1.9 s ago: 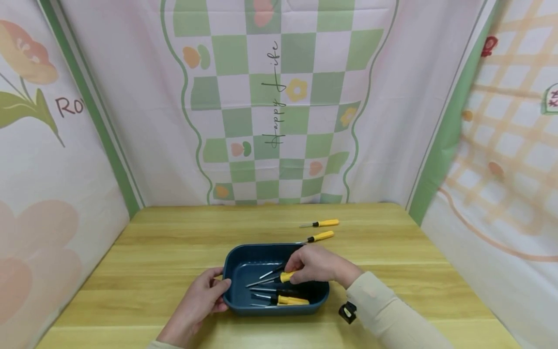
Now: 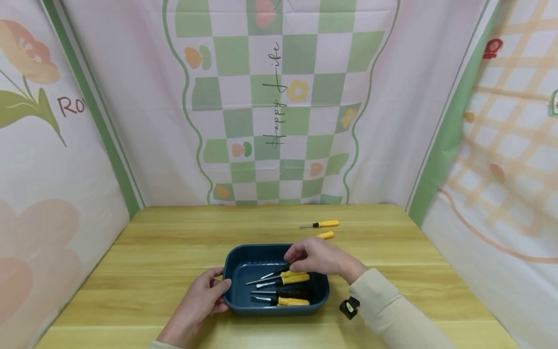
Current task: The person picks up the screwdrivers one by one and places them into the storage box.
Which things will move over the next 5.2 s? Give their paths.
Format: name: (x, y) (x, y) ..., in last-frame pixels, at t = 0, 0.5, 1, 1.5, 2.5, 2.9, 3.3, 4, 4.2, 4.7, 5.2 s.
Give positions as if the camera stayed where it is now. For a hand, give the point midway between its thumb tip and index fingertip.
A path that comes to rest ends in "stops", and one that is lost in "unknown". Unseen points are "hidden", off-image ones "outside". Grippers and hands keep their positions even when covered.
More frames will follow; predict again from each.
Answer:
right hand: (299, 264) (304, 250) (311, 238) (315, 232) (328, 228) (329, 228) (329, 228) (326, 232) (325, 233) (326, 237) (326, 239)

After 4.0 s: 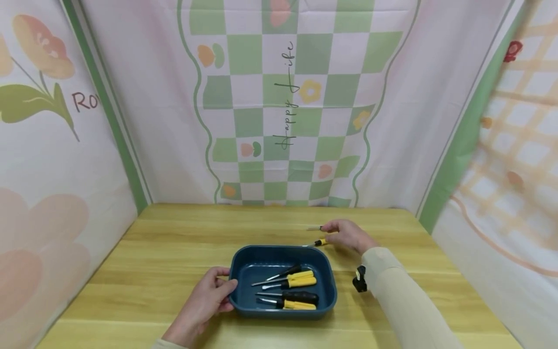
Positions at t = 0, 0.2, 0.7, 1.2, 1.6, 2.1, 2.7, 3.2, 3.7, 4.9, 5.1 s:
yellow-handled flathead screwdriver: (322, 242) (322, 242) (322, 242) (323, 242) (322, 241) (322, 242) (323, 243) (323, 241) (322, 235) (304, 238) (300, 242)
right hand: (335, 234) (335, 236) (335, 240) (335, 242) (338, 244) (338, 245) (339, 246) (339, 245) (339, 238) (321, 241) (318, 244)

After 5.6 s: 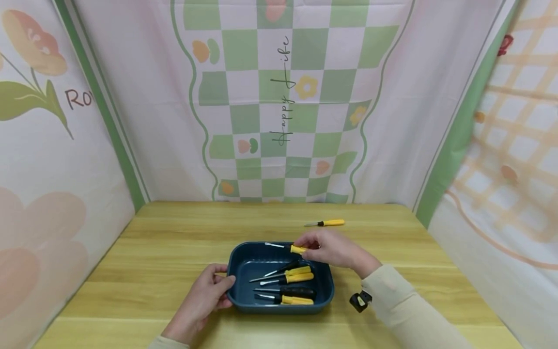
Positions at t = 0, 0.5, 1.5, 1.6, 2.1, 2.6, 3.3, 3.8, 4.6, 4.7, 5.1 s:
yellow-handled flathead screwdriver: (291, 248) (290, 256) (287, 270) (287, 272) (287, 277) (287, 279) (287, 280) stops
right hand: (310, 250) (308, 257) (306, 270) (305, 272) (306, 276) stops

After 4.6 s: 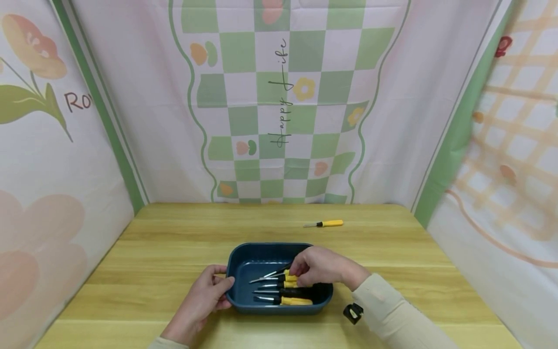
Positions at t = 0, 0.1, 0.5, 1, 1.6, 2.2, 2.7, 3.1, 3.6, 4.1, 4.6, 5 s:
right hand: (305, 279) (305, 279) (304, 278) (304, 272) (306, 259) (315, 242) (323, 231) (325, 226) (330, 220) (334, 218) stops

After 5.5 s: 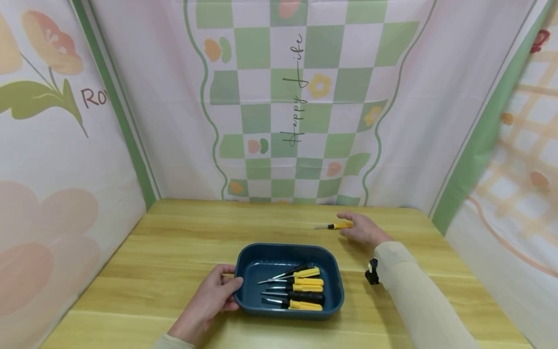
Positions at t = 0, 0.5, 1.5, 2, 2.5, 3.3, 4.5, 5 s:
small yellow-handled screwdriver: (334, 226) (334, 226) (332, 229) (331, 230) (331, 232) (330, 236) (324, 230) (318, 231)
right hand: (350, 222) (349, 224) (349, 231) (348, 234) (349, 236) (347, 240) (341, 233) (335, 233)

